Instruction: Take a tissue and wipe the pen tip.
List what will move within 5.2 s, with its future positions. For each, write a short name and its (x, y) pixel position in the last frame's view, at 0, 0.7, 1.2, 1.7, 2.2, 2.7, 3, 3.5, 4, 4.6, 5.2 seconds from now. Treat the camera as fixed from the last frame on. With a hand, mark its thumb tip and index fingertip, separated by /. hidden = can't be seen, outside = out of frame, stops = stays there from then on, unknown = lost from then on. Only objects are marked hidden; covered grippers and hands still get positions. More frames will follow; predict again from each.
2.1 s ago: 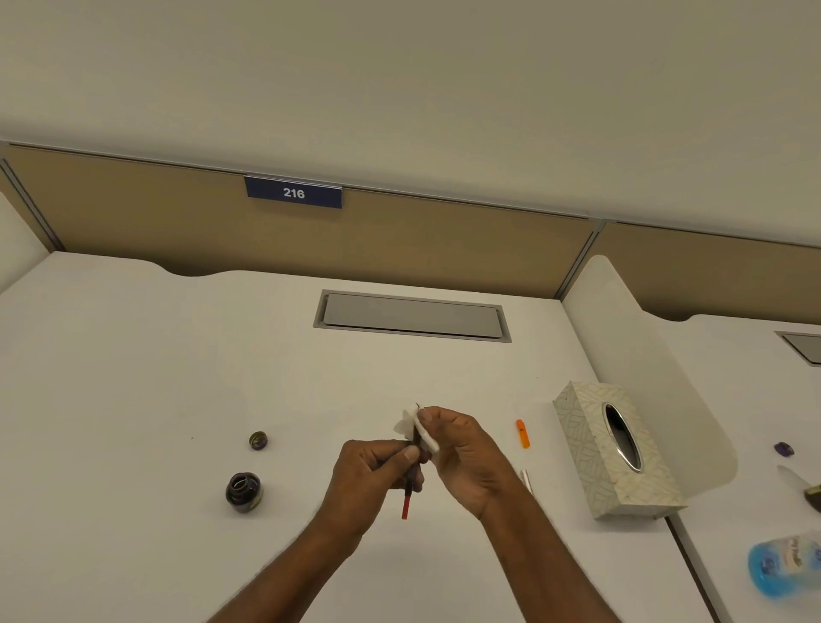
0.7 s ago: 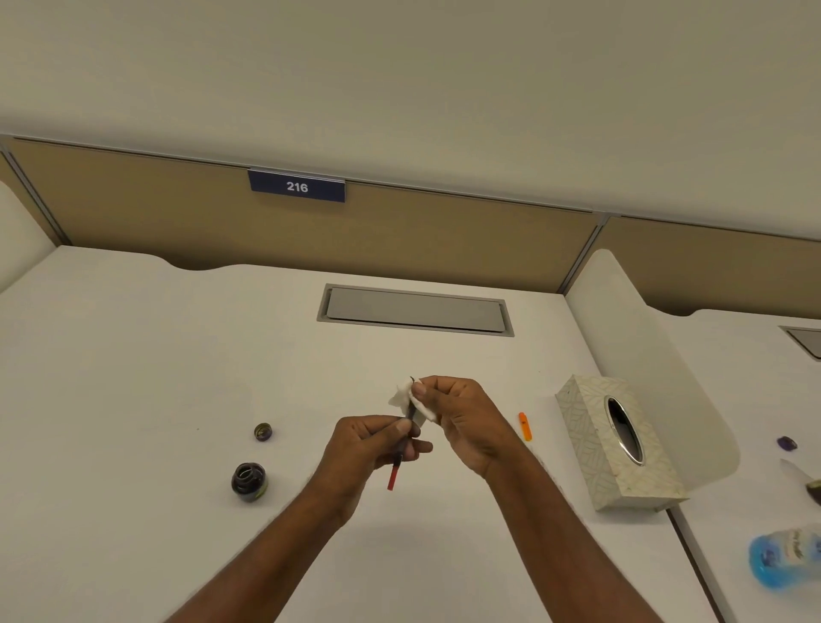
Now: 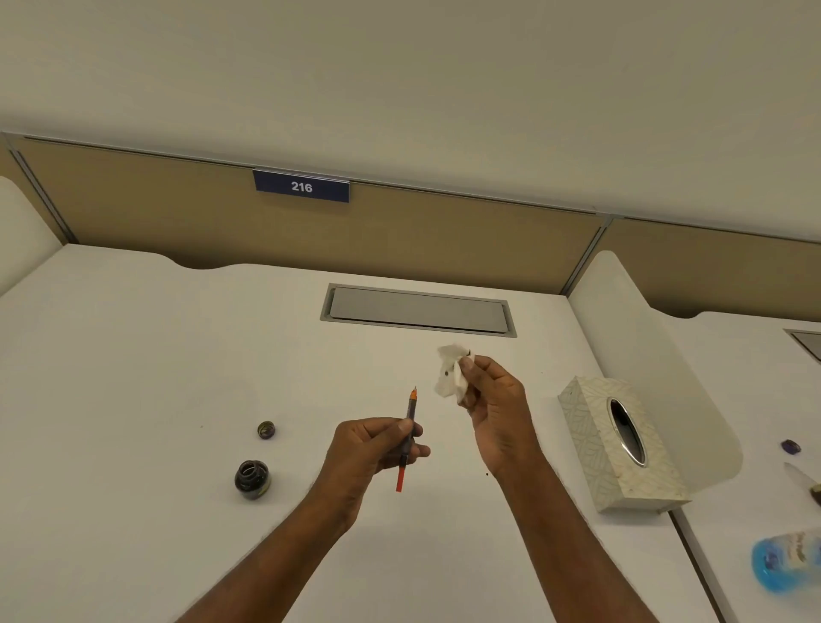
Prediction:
crumpled white tissue: (452, 372) (413, 389) (429, 396) (421, 400) (425, 390) (425, 386) (426, 387) (403, 413) (416, 402) (434, 398) (429, 399)
orange-tipped pen nib section with ink converter: (407, 438) (407, 444) (409, 436) (409, 437) (412, 441) (406, 437) (403, 441) (399, 455) (407, 453) (415, 425) (412, 413)
left hand: (406, 421)/(420, 434) (415, 421)/(418, 423) (414, 419)/(416, 421) (413, 420)/(418, 426) (413, 424)/(419, 429) (410, 419)/(415, 422) (409, 425)/(412, 431) (408, 426)/(410, 424) (413, 433)/(417, 435) (418, 410)/(423, 399) (414, 398)/(416, 393)
right hand: (465, 362)/(455, 362) (421, 393)/(432, 392) (425, 396)/(426, 401) (427, 405)/(407, 396) (431, 394)/(421, 384) (435, 385)/(427, 378) (436, 384)/(425, 378) (413, 415)/(399, 392) (425, 396)/(415, 378) (446, 397)/(438, 389) (466, 396)/(456, 387)

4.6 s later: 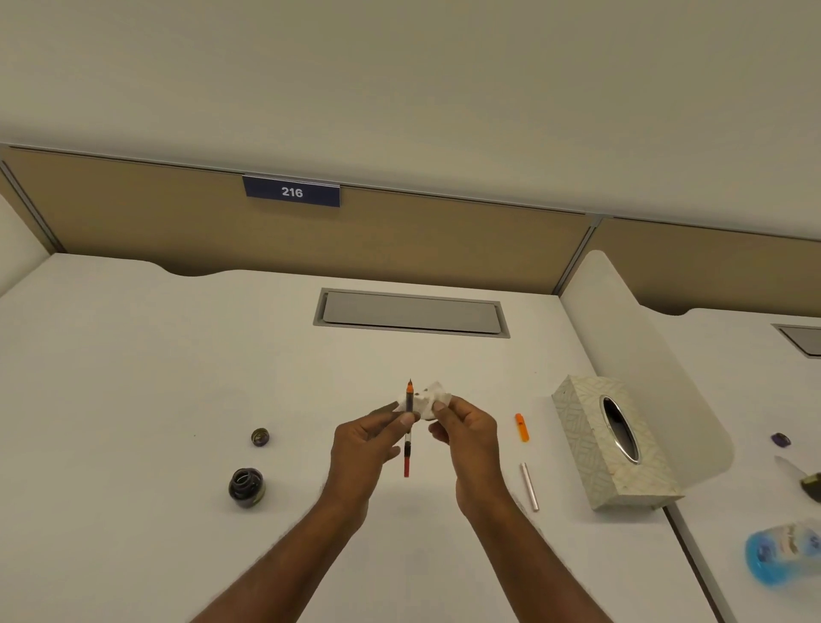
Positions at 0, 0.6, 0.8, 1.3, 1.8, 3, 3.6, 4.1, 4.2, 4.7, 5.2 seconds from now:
crumpled white tissue: (427, 401) (422, 402) (426, 401) (446, 406) (442, 402) (447, 390) (455, 383) (459, 391) (459, 390) (465, 397) (462, 398)
orange-tipped pen nib section with ink converter: (408, 428) (406, 416) (412, 415) (433, 419) (427, 415) (429, 390) (436, 383) stops
silver pen barrel: (529, 487) (529, 487) (530, 482) (533, 474) (522, 462) (440, 441) (443, 429) (440, 435) (439, 435) (444, 440) (445, 444)
left hand: (411, 413)/(416, 402) (407, 401)/(409, 396) (414, 404)/(415, 399) (436, 407)/(437, 404) (431, 403)/(431, 401) (426, 390)/(433, 386) (434, 383)/(437, 377) (439, 383)/(444, 375) (438, 382)/(446, 377) (443, 384)/(452, 381) (441, 387)/(451, 384)
right hand: (439, 399)/(431, 391) (459, 398)/(449, 389) (503, 416)/(500, 410) (523, 466)/(536, 478) (515, 452)/(518, 462) (440, 424)/(427, 425) (434, 424)/(431, 424) (432, 425)/(427, 428) (442, 424)/(422, 428) (446, 419)/(421, 427) (437, 418)/(431, 419)

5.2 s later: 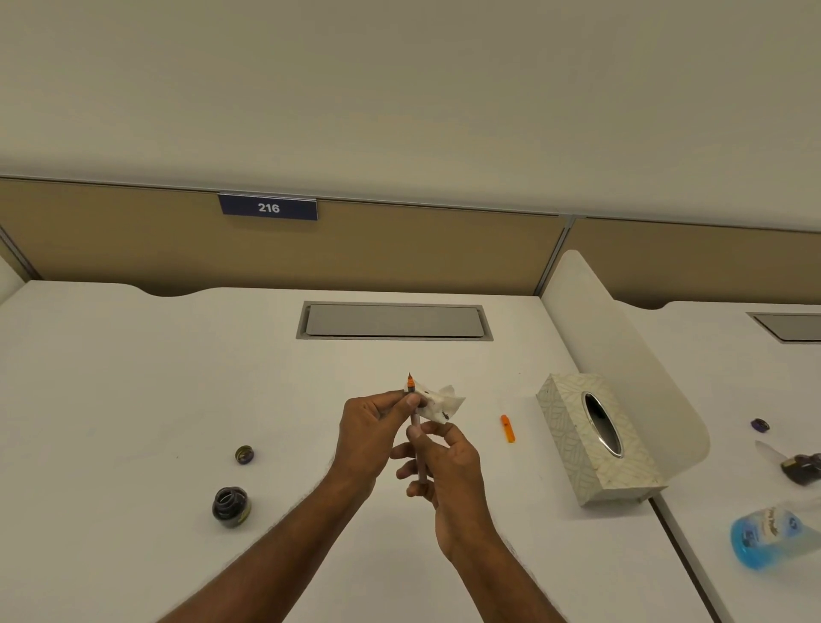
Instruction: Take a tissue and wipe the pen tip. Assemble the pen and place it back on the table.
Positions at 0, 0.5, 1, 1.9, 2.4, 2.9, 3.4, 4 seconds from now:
crumpled white tissue: (437, 402) (438, 404) (439, 406) (440, 404) (434, 407) (431, 410) (439, 439) (477, 444)
orange-tipped pen nib section with ink converter: (412, 392) (413, 394) (412, 396) (412, 391) (408, 395) (409, 406) (502, 423) (523, 464)
silver pen barrel: (419, 448) (419, 449) (418, 453) (420, 445) (416, 452) (417, 458) (510, 463) (533, 492)
left hand: (416, 393)/(425, 389) (415, 393)/(425, 388) (416, 396)/(424, 390) (414, 393)/(427, 393) (410, 396)/(423, 397) (413, 406)/(418, 401) (430, 433)/(436, 438) (463, 445)/(469, 442)
right hand: (413, 423)/(408, 425) (422, 425)/(403, 434) (419, 426)/(406, 431) (419, 423)/(399, 442) (415, 426)/(394, 438) (419, 441)/(416, 443) (510, 454)/(507, 462) (528, 484)/(532, 500)

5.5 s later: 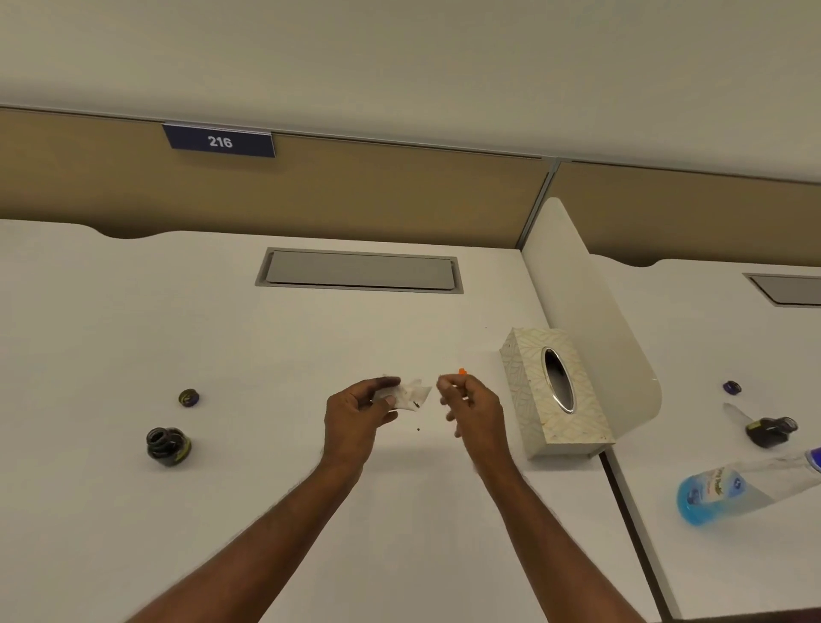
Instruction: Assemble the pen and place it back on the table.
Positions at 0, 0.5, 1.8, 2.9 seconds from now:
crumpled white tissue: (405, 394) (326, 351) (183, 314) outside
left hand: (390, 400)/(395, 382) (315, 354)/(304, 320) (168, 308)/(169, 295) outside
right hand: (440, 381)/(438, 382) (341, 356)/(343, 356) (200, 299)/(201, 293) outside

